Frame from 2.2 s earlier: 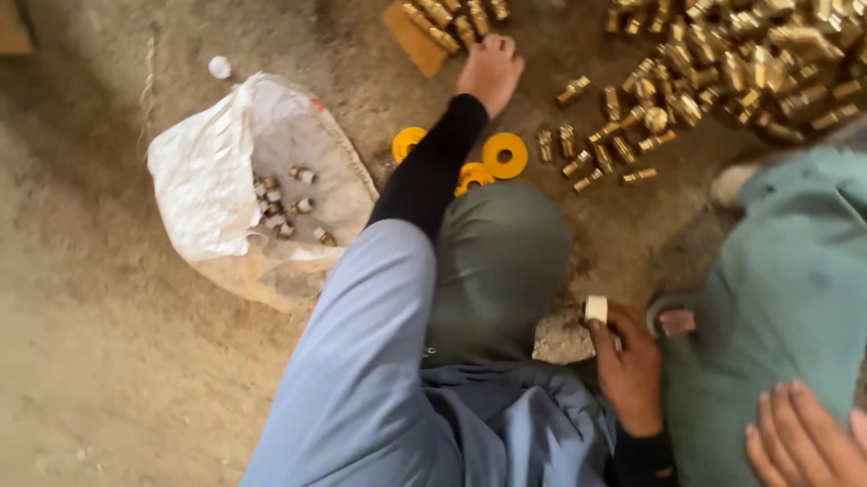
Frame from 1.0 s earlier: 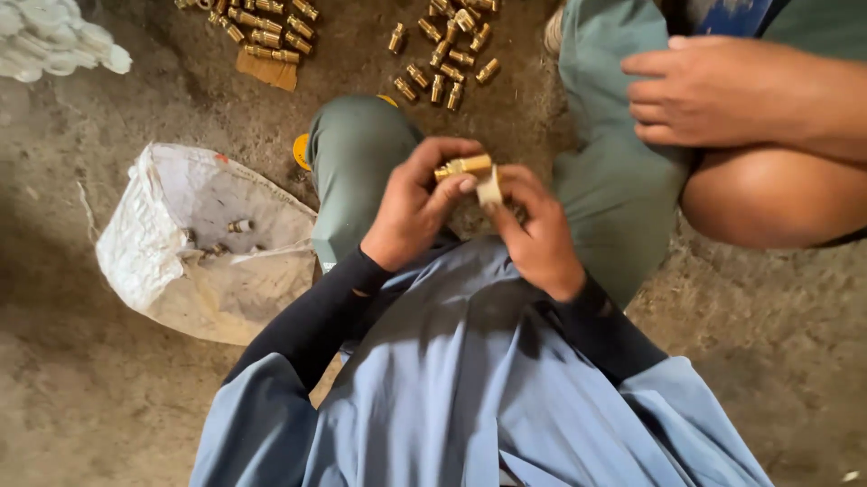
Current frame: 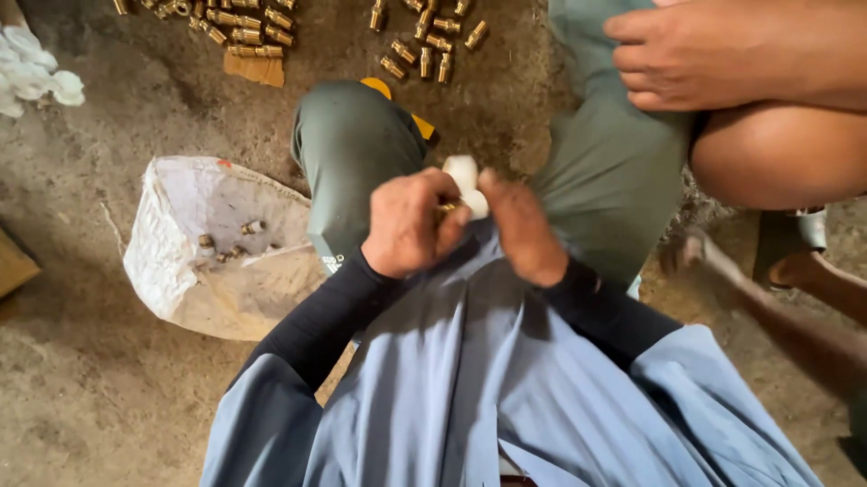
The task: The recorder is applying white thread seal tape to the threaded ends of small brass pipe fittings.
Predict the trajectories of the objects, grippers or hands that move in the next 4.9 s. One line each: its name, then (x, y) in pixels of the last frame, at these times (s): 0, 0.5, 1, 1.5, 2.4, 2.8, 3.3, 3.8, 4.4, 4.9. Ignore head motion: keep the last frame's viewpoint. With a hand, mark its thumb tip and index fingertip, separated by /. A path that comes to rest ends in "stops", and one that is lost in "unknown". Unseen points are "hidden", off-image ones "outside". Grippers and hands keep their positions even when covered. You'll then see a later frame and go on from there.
white thread seal tape roll: (461, 172) (462, 210) (475, 140) (450, 69) (448, 84) (451, 60) (478, 176) (496, 163) (491, 176) (468, 154)
brass pipe fitting: (463, 207) (435, 164) (467, 179) (414, 203) hidden hidden hidden hidden hidden hidden
brass pipe fitting: (393, 66) (393, 66) (393, 66) (393, 66) (329, 47) (277, 32) (444, 133) (478, 206) (458, 190) (447, 168)
left hand: (463, 197)/(446, 182) (446, 174)/(427, 163) (461, 198)/(467, 155) (370, 191)/(363, 159) (386, 71)/(389, 67) (278, 36)/(287, 16) (454, 159)/(447, 116) (477, 209)/(466, 182) (458, 189)/(442, 167) (458, 187)/(440, 150)
right hand: (492, 208)/(476, 190) (482, 215)/(467, 207) (482, 163)/(478, 146) (448, 80)/(451, 69) (448, 94)/(449, 87) (451, 86)/(442, 77) (489, 181)/(474, 172) (509, 192)/(485, 189) (496, 195)/(469, 183) (480, 180)/(465, 167)

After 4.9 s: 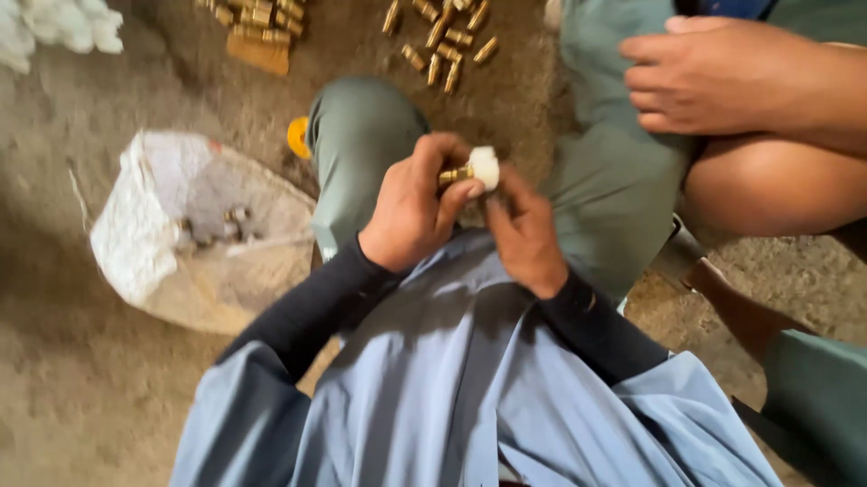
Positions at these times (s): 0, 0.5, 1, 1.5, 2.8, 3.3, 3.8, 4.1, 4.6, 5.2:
white thread seal tape roll: (485, 161) (490, 98) (475, 118) (442, 115) (490, 169) (519, 211) (503, 147) (511, 173) (482, 153) (506, 69)
brass pipe fitting: (467, 172) (512, 236) hidden hidden hidden hidden hidden hidden hidden hidden
brass pipe fitting: hidden hidden hidden hidden (466, 144) (483, 177) (491, 199) (474, 176) (468, 180) (505, 235)
left hand: (479, 191)/(465, 153) (467, 228)/(481, 196) (249, 171)/(243, 166) (283, 56)/(267, 36) (476, 168)/(474, 120) (486, 195)/(478, 162) (486, 197)/(479, 176) (474, 176)/(465, 157) (479, 186)/(463, 157) (467, 213)/(476, 184)
right hand: (495, 187)/(481, 174) (492, 112)/(493, 109) (479, 124)/(484, 121) (445, 122)/(445, 121) (496, 183)/(485, 171) (524, 204)/(500, 198) (520, 190)/(507, 181) (515, 186)/(488, 178) (504, 182)/(486, 165) (508, 73)/(512, 76)

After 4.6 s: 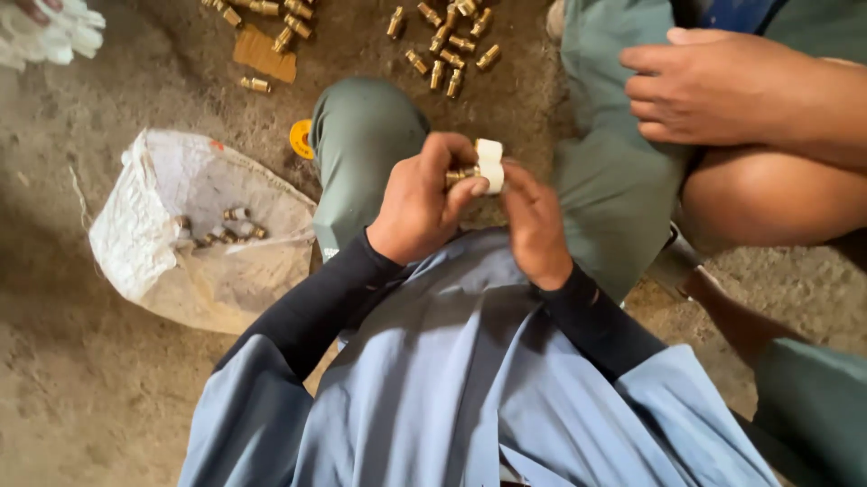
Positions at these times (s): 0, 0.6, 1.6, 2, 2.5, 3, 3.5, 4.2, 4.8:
white thread seal tape roll: (489, 150) (513, 68) (450, 105) (465, 103) (516, 209) (503, 180) (507, 222) (489, 168) (489, 120)
brass pipe fitting: (475, 176) (511, 231) hidden hidden hidden hidden hidden hidden hidden
brass pipe fitting: (255, 85) (255, 85) (282, 105) (355, 84) (482, 171) (491, 241) (443, 191) (464, 217) hidden
left hand: (486, 182)/(471, 152) (472, 209)/(483, 180) (290, 109)/(284, 112) (374, 131)/(366, 61) (490, 198)/(482, 155) (490, 235)/(482, 206) (472, 207)/(454, 183) (479, 225)/(477, 179) (260, 176)/(259, 178)
right hand: (511, 179)/(493, 162) (515, 73)/(518, 76) (455, 107)/(456, 108) (464, 125)/(457, 113) (520, 207)/(504, 192) (522, 215)/(499, 221) (509, 236)/(493, 234) (499, 195)/(487, 178) (492, 130)/(493, 126)

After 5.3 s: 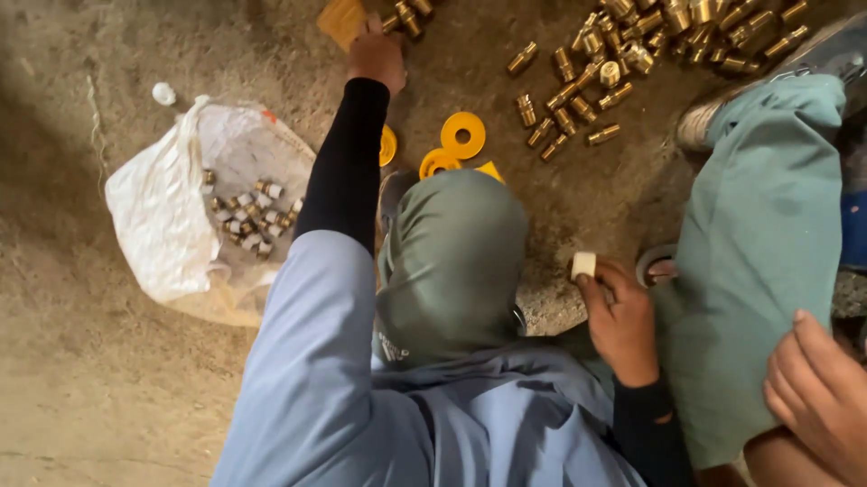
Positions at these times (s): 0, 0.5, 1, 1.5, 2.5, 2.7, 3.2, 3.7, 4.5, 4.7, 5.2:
white thread seal tape roll: (583, 265) (593, 272) (635, 385) (636, 395) (638, 435) (596, 439) (626, 399) (640, 288) (587, 269) (599, 276) (627, 360)
brass pipe fitting: (387, 24) (383, 137) outside outside outside (611, 458) outside (356, 165) hidden hidden hidden
brass pipe fitting: (522, 57) (522, 57) (522, 57) (522, 57) (522, 57) (522, 57) (522, 57) (522, 57) (489, 86) (481, 93) (597, 433)
left hand: (398, 65)/(392, 38) (366, 133)/(391, 122) (619, 480)/(658, 450) outside/(630, 470) (605, 444)/(605, 436) (602, 418)/(594, 408) (584, 455)/(631, 453) (348, 188)/(344, 169) (518, 78)/(536, 57) (475, 85)/(482, 81) (594, 452)/(632, 372)
right hand: (584, 276)/(583, 266) (613, 286)/(580, 277) (616, 414)/(624, 402) (652, 435)/(625, 404) (657, 471)/(631, 433) (600, 450)/(573, 426) (618, 408)/(624, 408) (637, 301)/(641, 293) (592, 279)/(594, 269) (608, 286)/(602, 276) (611, 376)/(616, 363)

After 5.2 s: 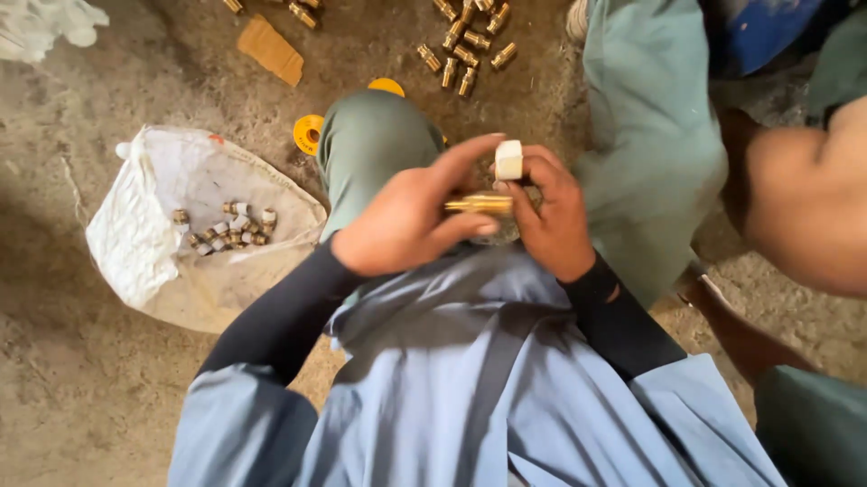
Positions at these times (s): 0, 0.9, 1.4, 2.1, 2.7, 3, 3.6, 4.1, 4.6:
white thread seal tape roll: (508, 160) (515, 202) (514, 245) (538, 216) (514, 143) (519, 143) (478, 134) (486, 126) (529, 193)
brass pipe fitting: (480, 204) (536, 276) (500, 236) (507, 244) (505, 271) (284, 126) hidden hidden hidden
brass pipe fitting: (303, 15) (303, 15) (303, 15) (303, 15) (303, 15) (303, 15) (297, 32) (289, 52) (520, 227)
left hand: (483, 222)/(484, 135) (525, 254)/(516, 229) (500, 213)/(483, 192) (499, 208)/(482, 192) (491, 248)/(509, 221) (308, 144)/(288, 122) (321, 40)/(288, 2) (277, 38)/(304, 54) (517, 238)/(532, 175)
right hand: (502, 181)/(501, 166) (543, 253)/(522, 234) (523, 256)/(503, 247) (545, 231)/(517, 214) (522, 159)/(524, 151) (524, 144)/(529, 134) (484, 138)/(485, 130) (503, 138)/(488, 148) (524, 212)/(521, 194)

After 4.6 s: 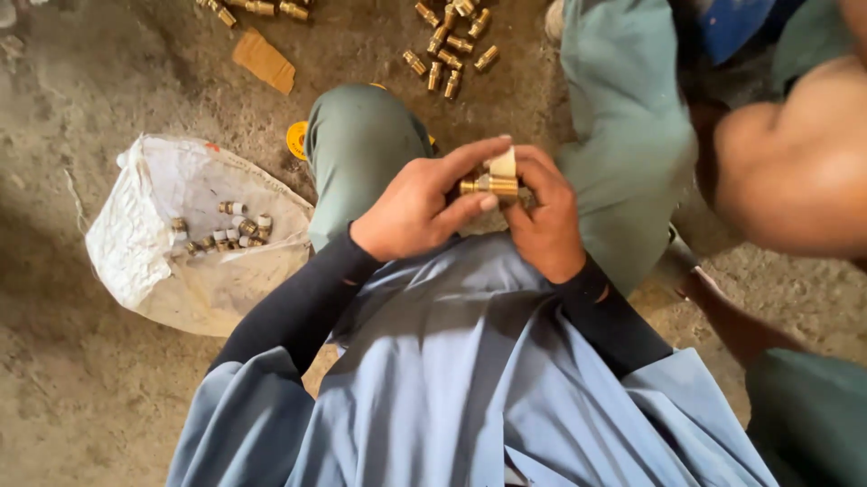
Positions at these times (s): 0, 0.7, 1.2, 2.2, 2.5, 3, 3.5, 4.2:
white thread seal tape roll: (503, 162) (526, 217) (500, 167) (505, 152) (504, 117) (503, 125) (458, 115) (480, 119)
brass pipe fitting: (489, 185) (485, 170) (489, 206) (492, 191) (507, 214) hidden hidden hidden
brass pipe fitting: (294, 11) hidden hidden hidden hidden hidden hidden (359, 76)
left hand: (488, 199)/(500, 137) (494, 195)/(486, 163) (489, 199)/(477, 176) (484, 213)/(494, 166) (497, 242)/(514, 205) (239, 183)/(240, 186) (304, 23)/(300, 7) (360, 107)/(352, 50)
right hand: (500, 182)/(495, 163) (519, 231)/(497, 221) (520, 211)/(509, 189) (510, 177)/(505, 159) (508, 133)/(506, 126) (503, 129)/(507, 125) (461, 119)/(461, 116) (476, 141)/(471, 129)

